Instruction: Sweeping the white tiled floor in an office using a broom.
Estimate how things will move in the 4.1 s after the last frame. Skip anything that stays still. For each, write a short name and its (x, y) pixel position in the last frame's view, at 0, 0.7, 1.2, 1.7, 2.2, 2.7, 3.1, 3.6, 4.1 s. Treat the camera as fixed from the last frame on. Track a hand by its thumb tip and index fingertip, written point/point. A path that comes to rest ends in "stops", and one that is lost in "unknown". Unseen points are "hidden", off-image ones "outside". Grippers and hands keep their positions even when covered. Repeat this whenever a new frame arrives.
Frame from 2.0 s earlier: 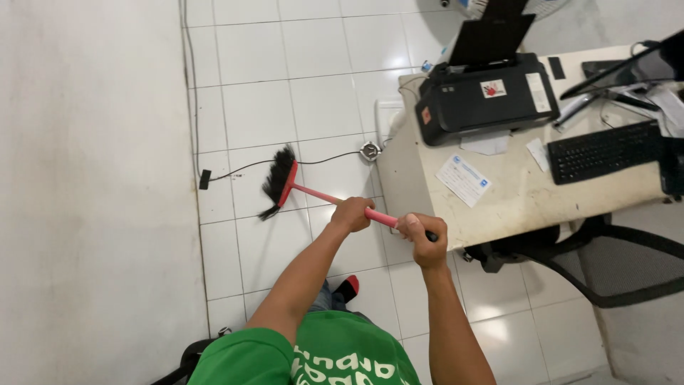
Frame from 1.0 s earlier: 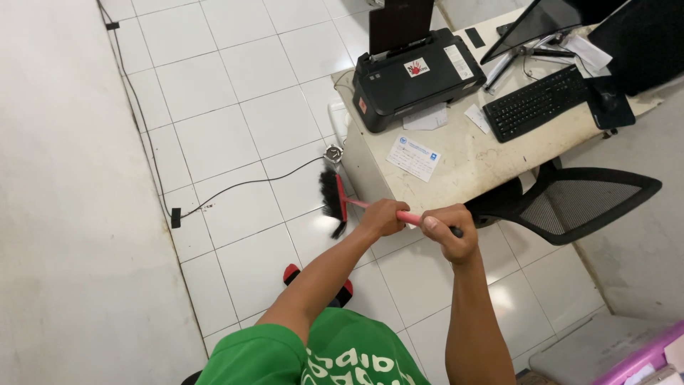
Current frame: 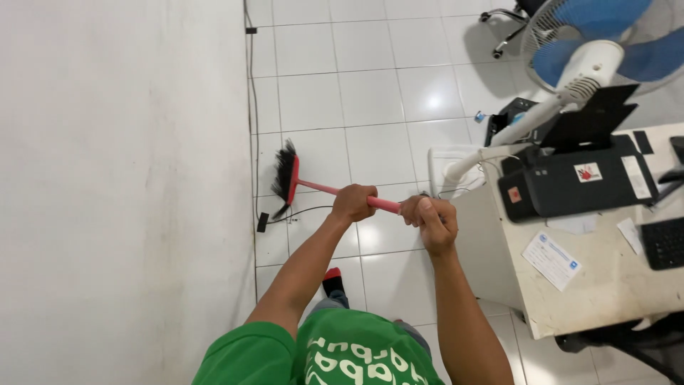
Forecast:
pink-handled broom with black bristles: (329, 190) (292, 176) (367, 87) (319, 90) (323, 60) (358, 20) (359, 87) (378, 107) (356, 76)
left hand: (372, 204)/(372, 204) (334, 186)/(335, 176) (393, 108)/(393, 94) (353, 107)/(356, 99) (364, 85)/(371, 84) (385, 75)/(390, 70) (388, 133)/(388, 136) (383, 168)/(396, 171) (360, 139)/(363, 140)
right hand: (426, 200)/(423, 226) (360, 155)/(361, 178) (393, 98)/(412, 106) (391, 45)/(391, 73) (399, 7)/(398, 33) (380, 10)/(381, 33) (421, 93)/(405, 109) (381, 120)/(367, 137) (351, 57)/(339, 73)

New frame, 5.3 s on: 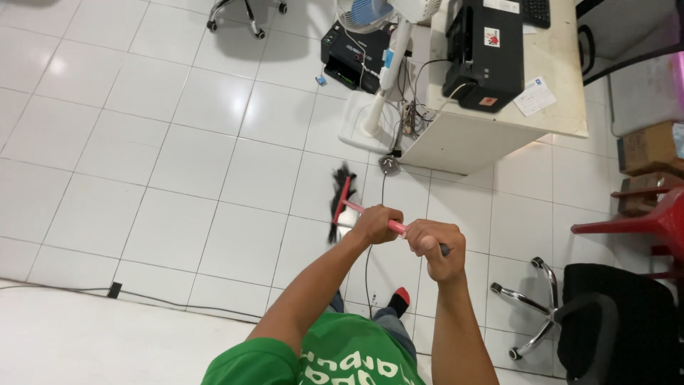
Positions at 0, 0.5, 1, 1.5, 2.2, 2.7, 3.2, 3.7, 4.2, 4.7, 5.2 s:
pink-handled broom with black bristles: (360, 210) (300, 207) (370, 194) (276, 197) (379, 144) (293, 112) (289, 95) (305, 56) (208, 63) (268, 27) (203, 46)
left hand: (397, 230)/(398, 226) (343, 224)/(348, 217) (405, 223)/(407, 211) (318, 216)/(324, 212) (413, 178)/(422, 171) (332, 139)/(335, 136) (337, 122)/(340, 121) (344, 100)/(348, 91) (258, 100)/(262, 99) (320, 77)/(326, 68) (261, 80)/(262, 82)
right hand: (428, 239)/(424, 254) (395, 224)/(396, 244) (406, 222)/(409, 239) (361, 212)/(354, 231) (440, 142)/(433, 168) (360, 91)/(356, 116) (382, 69)/(380, 91) (323, 42)/(327, 62) (262, 38)/(258, 61) outside/(301, 29) (243, 2)/(244, 31)

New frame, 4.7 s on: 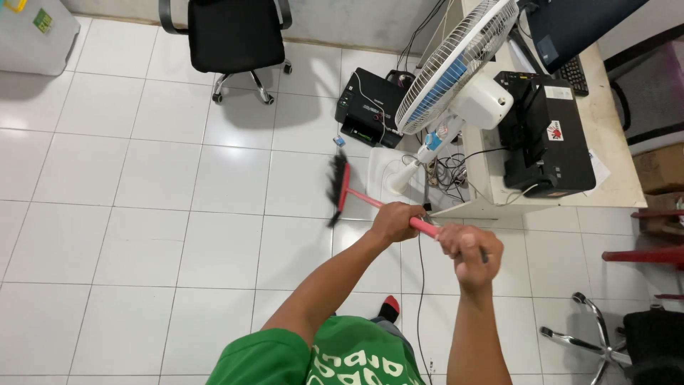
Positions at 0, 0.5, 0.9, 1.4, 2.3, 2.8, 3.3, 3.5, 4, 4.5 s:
pink-handled broom with black bristles: (374, 202) (295, 220) (256, 226) (388, 144) (320, 121) (368, 86) (334, 68) (316, 67) (320, 64) (296, 59)
left hand: (417, 226)/(422, 216) (340, 222)/(341, 223) (302, 233)/(305, 230) (427, 180)/(427, 174) (356, 150)/(357, 148) (399, 123)/(402, 121) (371, 114)/(373, 109) (356, 105)/(357, 104) (366, 99)/(367, 98) (339, 96)/(339, 95)
right hand: (473, 235)/(457, 252) (376, 215)/(369, 233) (346, 221)/(345, 241) (471, 148)/(460, 171) (409, 104)/(409, 125) (426, 55)/(421, 85) (365, 31)/(369, 61) (364, 22)/(366, 57) (405, 20)/(407, 51) (337, 17)/(341, 52)

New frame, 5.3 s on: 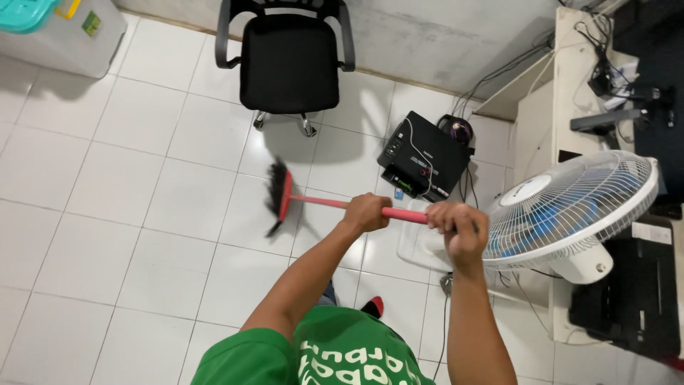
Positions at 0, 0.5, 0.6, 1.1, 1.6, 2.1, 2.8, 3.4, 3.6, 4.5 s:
pink-handled broom with black bristles: (335, 203) (350, 176) (330, 178) (243, 206) (396, 126) (410, 92) (487, 17) outside (509, 1) (440, 49)
left hand: (383, 213)/(388, 212) (385, 201)/(388, 192) (371, 197)/(373, 191) (291, 213)/(295, 209) (431, 152)/(438, 148) (434, 120)/(433, 114) (509, 56)/(513, 43) (520, 43)/(523, 34) (507, 44)/(508, 44) (442, 84)/(443, 82)
right hand: (460, 208)/(451, 230) (376, 209)/(383, 221) (369, 204)/(374, 218) (330, 198)/(332, 219) (521, 114)/(497, 136) (480, 83)/(467, 105) (583, 4)/(568, 40) outside/(540, 3) outside/(524, 12) (459, 58)/(463, 67)

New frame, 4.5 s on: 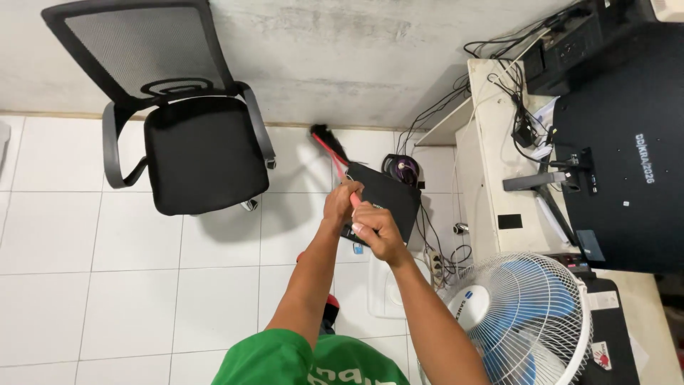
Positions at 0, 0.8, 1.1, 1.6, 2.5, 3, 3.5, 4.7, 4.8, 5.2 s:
pink-handled broom with black bristles: (343, 176) (262, 284) (216, 353) outside outside (105, 329) (66, 275) outside outside (50, 141)
black mesh-back office chair with armrests: (203, 152) (203, 152) (203, 152) (203, 152) (203, 152) (203, 152) (203, 152) (203, 152) (203, 152) (244, 139)
left hand: (360, 190)/(361, 185) (316, 258)/(317, 253) (277, 303)/(280, 300) outside (233, 349)/(236, 347) (169, 278)/(167, 269) (124, 235)/(123, 230) (57, 119)/(63, 121) (60, 119)/(66, 121) (129, 136)/(124, 126)
right hand: (356, 226)/(363, 229) (304, 321)/(315, 321) outside/(276, 384) outside outside (139, 332)/(138, 309) (67, 269)/(73, 266) outside outside (31, 132)/(42, 147)

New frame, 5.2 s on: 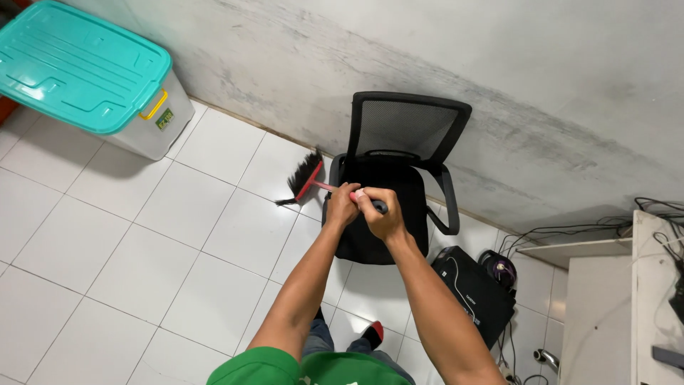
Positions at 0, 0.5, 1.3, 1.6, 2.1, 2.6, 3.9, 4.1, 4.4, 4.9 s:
pink-handled broom with black bristles: (330, 188) (394, 214) (325, 235) (321, 240) (383, 250) (320, 319) (227, 289) (213, 292) (264, 235) (341, 148)
black mesh-back office chair with armrests: (387, 201) (424, 218) (421, 223) stops
left hand: (364, 195)/(360, 184) (432, 220)/(423, 213) (367, 230)/(365, 230) (368, 239)/(370, 234) (410, 253)/(408, 244) (352, 288)/(353, 285) (281, 266)/(282, 262) (270, 274)/(271, 271) (318, 220)/(319, 217) (381, 156)/(382, 150)
right hand: (359, 194)/(355, 205) (442, 236)/(440, 249) (391, 229)/(391, 250) (428, 235)/(419, 258) (420, 286)/(425, 293) (395, 326)/(393, 330) (282, 272)/(289, 291) (291, 266)/(290, 288) (361, 187)/(361, 214) (392, 128)/(396, 150)

